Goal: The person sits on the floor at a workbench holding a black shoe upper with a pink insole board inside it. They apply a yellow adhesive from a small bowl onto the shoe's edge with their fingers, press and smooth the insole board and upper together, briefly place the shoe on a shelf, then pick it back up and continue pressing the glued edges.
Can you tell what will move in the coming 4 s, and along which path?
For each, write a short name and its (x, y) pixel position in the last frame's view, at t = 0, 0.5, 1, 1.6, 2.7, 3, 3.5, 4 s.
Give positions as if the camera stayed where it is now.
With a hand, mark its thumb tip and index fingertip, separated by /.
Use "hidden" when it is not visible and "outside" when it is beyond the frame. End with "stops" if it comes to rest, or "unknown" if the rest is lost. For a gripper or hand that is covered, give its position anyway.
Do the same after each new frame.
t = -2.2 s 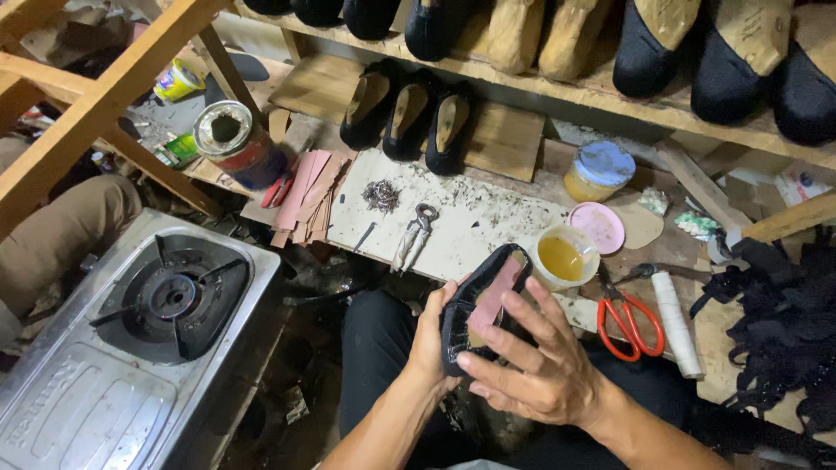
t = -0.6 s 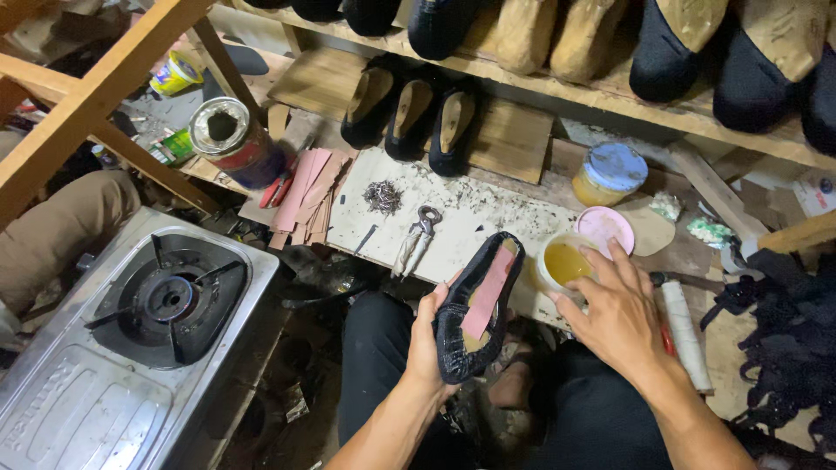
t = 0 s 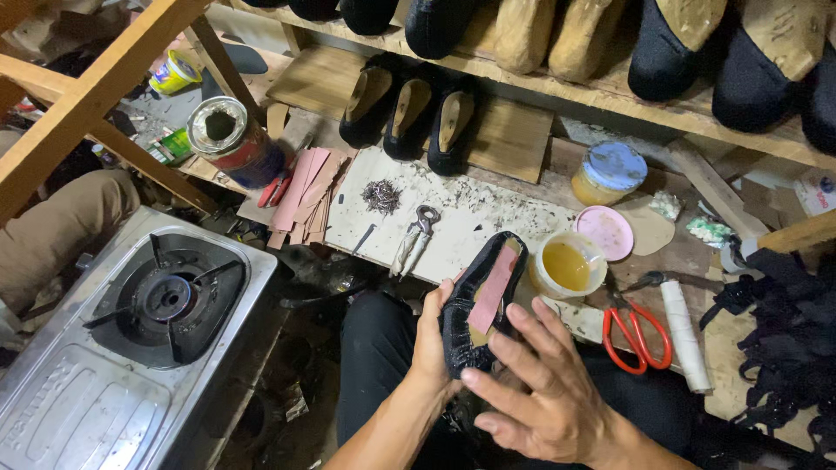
black shoe on wooden last with pink sole strip: (482, 305) (484, 311) (493, 322) (469, 349) (442, 345) stops
left hand: (442, 283)/(486, 273) (446, 288)/(482, 264) (456, 314)/(488, 267) (437, 324)/(487, 297) (413, 305)/(450, 309) (423, 308)/(461, 312) (431, 300)/(466, 294) (421, 303)/(456, 302)
right hand: (478, 412)/(469, 370) (482, 421)/(470, 383) (489, 409)/(475, 376) (529, 369)/(521, 293) (545, 309)/(566, 268) (554, 303)/(566, 308) (470, 393)/(460, 358) (564, 294)/(577, 291)

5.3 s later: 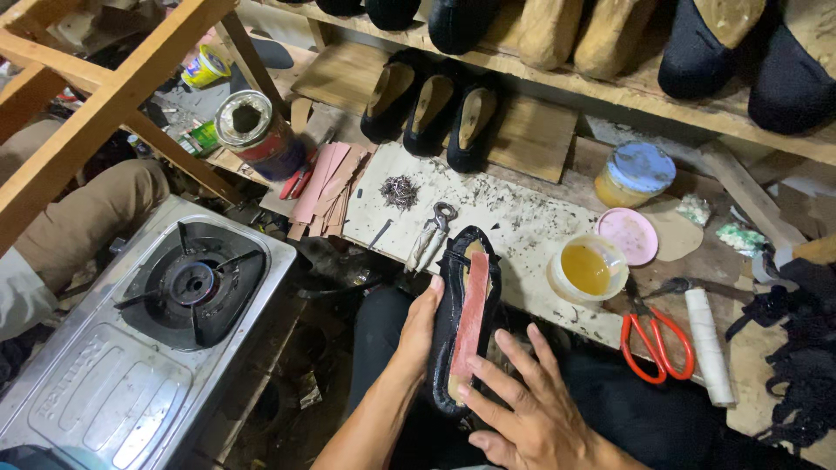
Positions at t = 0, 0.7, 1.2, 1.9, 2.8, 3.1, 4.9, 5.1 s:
black shoe on wooden last with pink sole strip: (464, 321) (475, 330) (464, 331) (482, 331) (462, 294) (481, 272) (543, 146) (542, 150)
left hand: (436, 278)/(469, 280) (448, 287)/(483, 295) (436, 289)/(470, 300) (462, 294)/(490, 299) (437, 269)/(450, 257) (447, 296)/(457, 276) (529, 164)/(523, 148) (537, 174)/(520, 152)
right hand: (475, 431)/(464, 386) (481, 401)/(476, 362) (582, 293)/(592, 288) (496, 378)/(491, 332) (473, 383)/(520, 316) (496, 351)/(534, 296) unknown

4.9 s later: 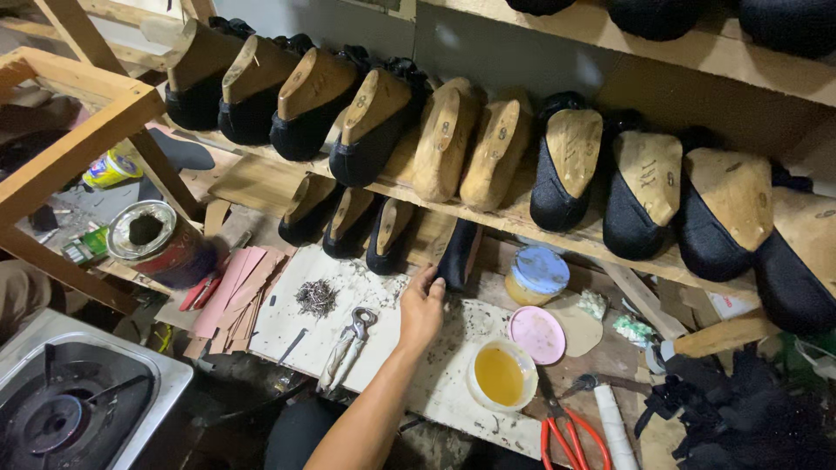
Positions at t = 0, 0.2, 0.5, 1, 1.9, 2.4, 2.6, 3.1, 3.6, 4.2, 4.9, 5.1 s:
black shoe on wooden last with pink sole strip: (391, 235) (391, 235) (391, 235) (388, 240) outside outside outside outside outside outside outside outside
left hand: (443, 270)/(438, 253) (452, 279)/(436, 256) (432, 263)/(418, 225) (380, 221)/(391, 230) outside/(382, 435) outside/(414, 420) outside/(429, 421) outside/(435, 425) (382, 449)/(405, 419) (406, 461)/(428, 415) (392, 448)/(416, 415) (378, 438)/(391, 419)

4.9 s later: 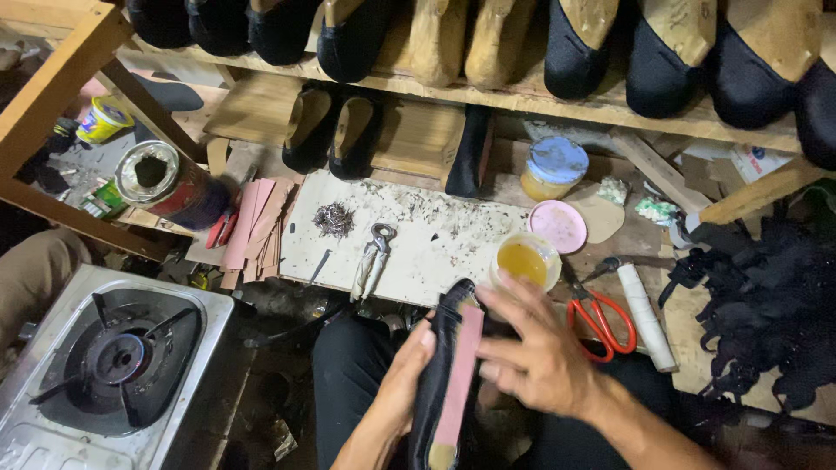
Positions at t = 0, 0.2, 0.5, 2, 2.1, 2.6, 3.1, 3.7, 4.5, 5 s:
black shoe on wooden last with pink sole strip: (448, 379) (437, 367) (426, 359) (453, 374) (436, 364) (434, 348) (460, 348) (445, 343) (467, 328) (455, 330)
left hand: (430, 338)/(448, 311) (415, 334)/(425, 319) (399, 330)/(428, 322) (438, 350)/(446, 320) (415, 340)/(430, 318) (411, 339)/(421, 306) (439, 341)/(445, 302) (416, 329)/(427, 298) (445, 326)/(450, 285) (432, 318)/(441, 285)
right hand: (487, 361)/(479, 335) (507, 301)/(515, 261) (518, 298)/(535, 290) (496, 335)/(492, 309) (502, 319)/(505, 293) (515, 305)/(528, 301) (475, 384)/(461, 350) (508, 296)/(524, 266) (477, 399)/(462, 364) (490, 397)/(479, 371)

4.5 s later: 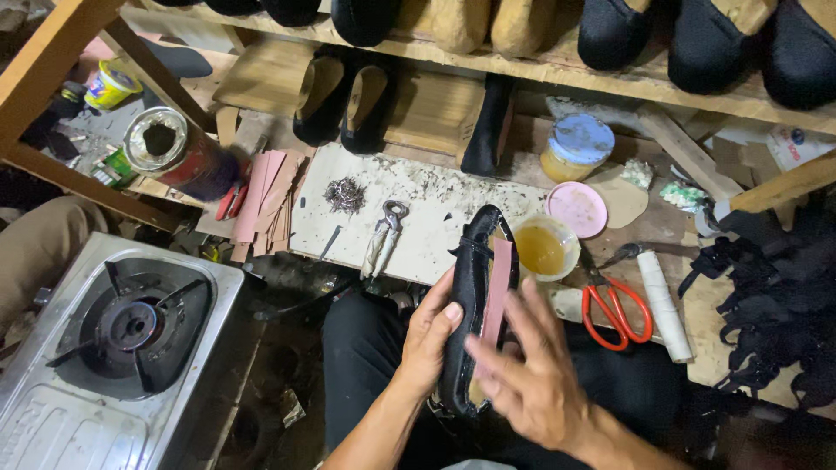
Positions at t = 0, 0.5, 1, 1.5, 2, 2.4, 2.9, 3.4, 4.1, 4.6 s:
black shoe on wooden last with pink sole strip: (478, 311) (466, 312) (462, 307) (477, 313) (471, 327) (474, 320) (468, 333) (454, 333) (481, 353) (485, 357)
left hand: (455, 308)/(462, 267) (442, 299)/(452, 266) (437, 295)/(451, 263) (455, 295)/(474, 265) (453, 299)/(475, 269) (453, 302)/(470, 267) (443, 316)/(465, 281) (429, 318)/(440, 274) (467, 343)/(479, 289) (472, 352)/(478, 293)
right hand: (486, 382)/(472, 347) (499, 380)/(489, 354) (510, 339)/(508, 320) (477, 399)/(457, 368) (478, 428)/(456, 397) (473, 422)/(458, 393) (524, 317)/(516, 295) (527, 284)/(542, 268) (511, 317)/(502, 276) (519, 329)/(502, 301)

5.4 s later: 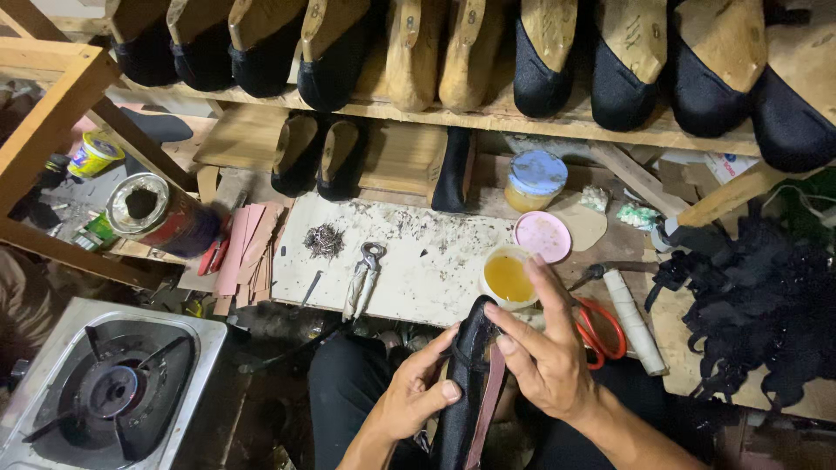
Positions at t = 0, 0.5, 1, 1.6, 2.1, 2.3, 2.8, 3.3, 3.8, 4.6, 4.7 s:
black shoe on wooden last with pink sole strip: (470, 388) (434, 343) (420, 391) (443, 356) (448, 349) (450, 348) (447, 355) (448, 364) (446, 371) (447, 354) (446, 354)
left hand: (457, 387)/(459, 328) (391, 336)/(398, 302) (361, 367)/(417, 339) (405, 339)/(431, 306) (412, 329)/(433, 297) (416, 333)/(437, 298) (416, 337)/(437, 302) (416, 339)/(440, 305) (415, 338)/(440, 307) (411, 329)/(440, 301) (411, 328)/(441, 301)
right hand: (501, 339)/(486, 310) (512, 391)/(486, 348) (503, 330)/(496, 300) (497, 306)/(510, 280) (468, 424)/(450, 382) (454, 412)/(435, 366) (460, 418)/(443, 384) (452, 423)/(433, 393) (458, 443)/(438, 412) (453, 440)/(431, 419) (450, 441)/(429, 419)

